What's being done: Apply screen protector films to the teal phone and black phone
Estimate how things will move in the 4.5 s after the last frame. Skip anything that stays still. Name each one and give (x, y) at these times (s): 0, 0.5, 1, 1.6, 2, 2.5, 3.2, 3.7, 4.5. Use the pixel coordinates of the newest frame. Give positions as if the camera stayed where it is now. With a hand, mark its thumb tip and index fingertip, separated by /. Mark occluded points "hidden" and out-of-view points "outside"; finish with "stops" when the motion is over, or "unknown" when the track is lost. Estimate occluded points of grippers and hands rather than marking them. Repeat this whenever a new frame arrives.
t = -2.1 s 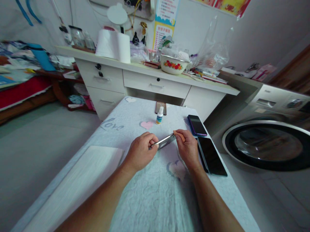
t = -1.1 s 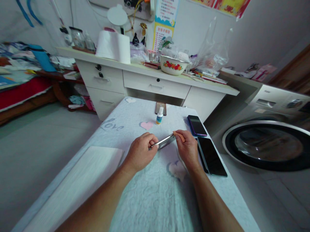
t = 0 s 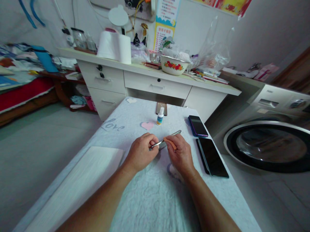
small orange scraper: (170, 143) (173, 142) (168, 145) (160, 150) (162, 149) (176, 138) (183, 134) (184, 133) hidden
right hand: (168, 142)/(164, 140) (171, 140)/(167, 138) (166, 144)/(161, 142) (158, 150)/(151, 147) (161, 148)/(155, 145) (175, 136)/(171, 135) (181, 132)/(177, 132) (183, 131)/(180, 130) (181, 137)/(177, 136)

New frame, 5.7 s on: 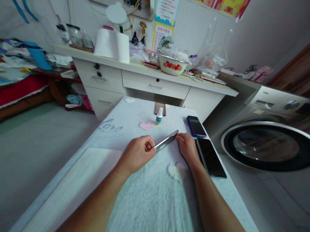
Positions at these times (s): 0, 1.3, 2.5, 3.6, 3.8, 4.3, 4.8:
small orange scraper: hidden (178, 137) (173, 141) (170, 144) (169, 145) (173, 144) (169, 145)
left hand: (155, 150)/(154, 151) (155, 150)/(153, 151) (152, 154)/(152, 152) (156, 147)/(156, 148) (156, 145)/(157, 146) (157, 145)/(157, 145) (160, 145)/(160, 146)
right hand: (179, 137)/(175, 137) (176, 134)/(172, 133) (172, 139)/(167, 138) (170, 143)/(163, 139) (169, 144)/(162, 139) (172, 141)/(166, 137) (167, 143)/(163, 139)

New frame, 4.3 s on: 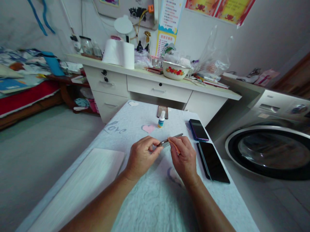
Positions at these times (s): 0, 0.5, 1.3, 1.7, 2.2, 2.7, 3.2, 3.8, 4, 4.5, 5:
small orange scraper: (174, 147) (170, 148) (174, 143) (177, 144) (180, 146) (183, 148) (185, 146) (181, 148) (174, 151) (170, 147) (174, 147)
right hand: (173, 144)/(168, 140) (169, 146)/(165, 142) (169, 148)/(163, 143) (169, 148)/(162, 147) (173, 147)/(167, 146) (178, 144)/(174, 140) (182, 143)/(178, 139) (178, 145)/(175, 141) (172, 148)/(168, 143) (172, 150)/(166, 144) (175, 148)/(170, 144)

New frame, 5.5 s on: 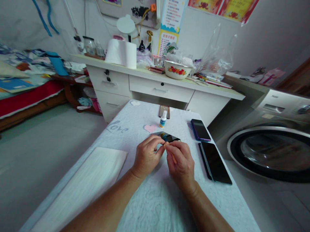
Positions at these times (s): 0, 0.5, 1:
small orange scraper: (169, 148) (185, 146) (175, 151)
right hand: (171, 151)/(165, 147) (183, 144)/(180, 141) (173, 150)/(169, 145)

